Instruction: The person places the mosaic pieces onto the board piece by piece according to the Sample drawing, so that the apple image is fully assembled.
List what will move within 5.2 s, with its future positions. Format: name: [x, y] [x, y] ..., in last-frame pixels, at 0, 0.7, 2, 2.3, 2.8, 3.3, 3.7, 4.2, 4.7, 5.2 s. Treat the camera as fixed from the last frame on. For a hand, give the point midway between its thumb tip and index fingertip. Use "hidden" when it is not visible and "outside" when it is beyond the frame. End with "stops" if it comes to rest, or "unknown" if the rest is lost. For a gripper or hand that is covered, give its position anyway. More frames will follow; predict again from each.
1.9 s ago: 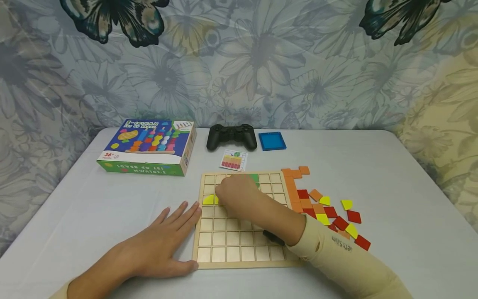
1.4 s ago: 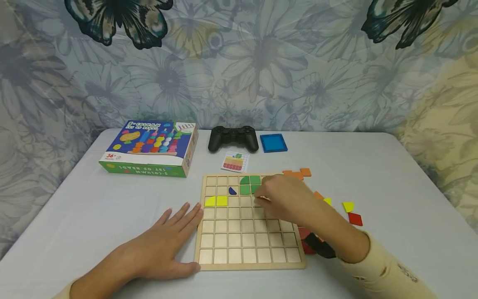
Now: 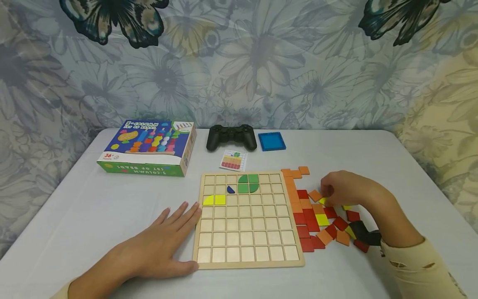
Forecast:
yellow quarter-circle tile: [323, 201] [321, 194] [244, 197] [232, 199] stops
yellow quarter-circle tile: [347, 208] [347, 208] [347, 208] [347, 208] [347, 208] [347, 208] [347, 208] [343, 203] [344, 198] [322, 195]
right hand: [331, 206] [324, 199] [249, 197] [237, 197] [237, 199] [298, 199] [346, 206] [349, 208] [344, 206] [324, 198]

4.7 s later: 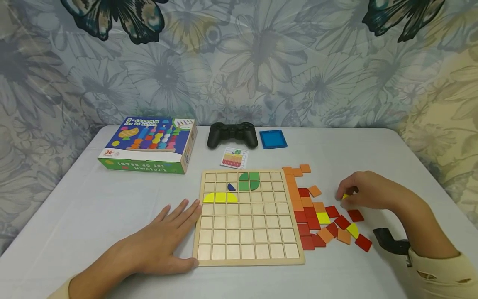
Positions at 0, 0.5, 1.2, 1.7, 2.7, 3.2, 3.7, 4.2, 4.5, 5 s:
yellow quarter-circle tile: [346, 197] [323, 194] [282, 192] [254, 193] [243, 198] stops
right hand: [346, 204] [326, 197] [289, 194] [262, 192] [254, 204] [268, 217] [322, 223] [328, 223] [328, 226] [331, 223]

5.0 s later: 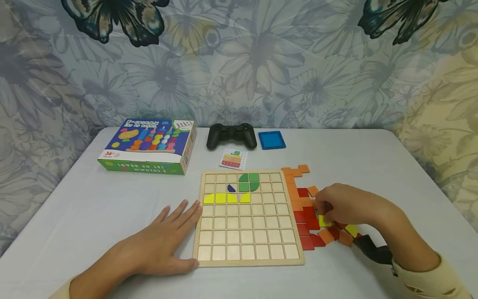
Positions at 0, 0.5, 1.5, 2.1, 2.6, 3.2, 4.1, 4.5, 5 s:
yellow square tile: [324, 221] [312, 202] [256, 199] stops
yellow quarter-circle tile: [352, 230] [352, 230] [352, 230] [352, 230] [350, 230] [338, 223] [286, 197] [271, 196] [268, 197]
right hand: [329, 222] [317, 204] [265, 198] [302, 208] [355, 230] [344, 227] [294, 197] [278, 196] [281, 189]

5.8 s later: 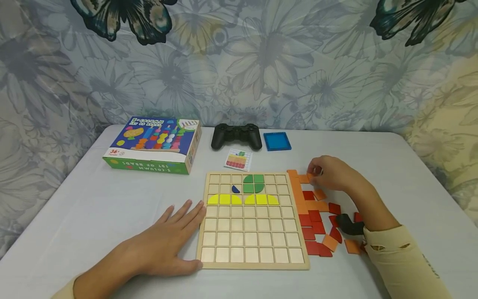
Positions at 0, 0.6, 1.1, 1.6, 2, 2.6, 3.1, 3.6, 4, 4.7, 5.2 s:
orange square tile: [311, 176] [314, 177] [302, 179] [268, 188] [240, 197] [211, 210] stops
right hand: [317, 179] [321, 176] [310, 177] [277, 185] [248, 195] [220, 208] [225, 206] [274, 175] [296, 173] [302, 173] [292, 170]

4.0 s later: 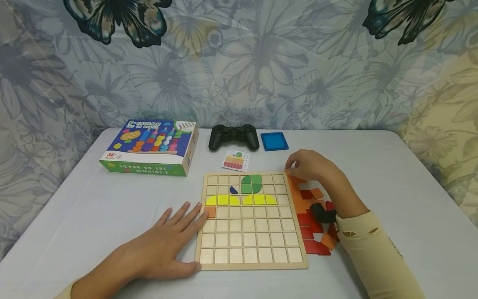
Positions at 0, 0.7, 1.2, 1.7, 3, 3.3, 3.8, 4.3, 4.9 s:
orange square tile: [289, 173] [293, 174] [281, 173] [254, 189] [222, 212] stops
right hand: [293, 172] [299, 172] [289, 170] [262, 185] [232, 212] [235, 210] [273, 189] [305, 179] [310, 178]

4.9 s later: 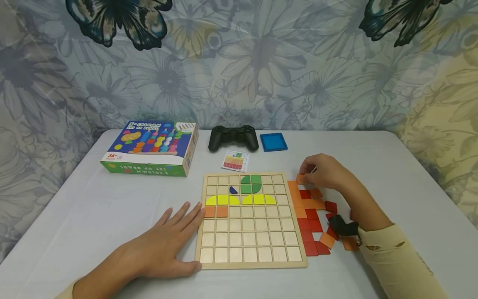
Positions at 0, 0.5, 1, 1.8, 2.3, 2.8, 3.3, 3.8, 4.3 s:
orange square tile: [301, 179] [290, 181] [261, 195] [233, 211] stops
right hand: [308, 178] [297, 179] [268, 191] [242, 209] [247, 206] [295, 186] [301, 186] stops

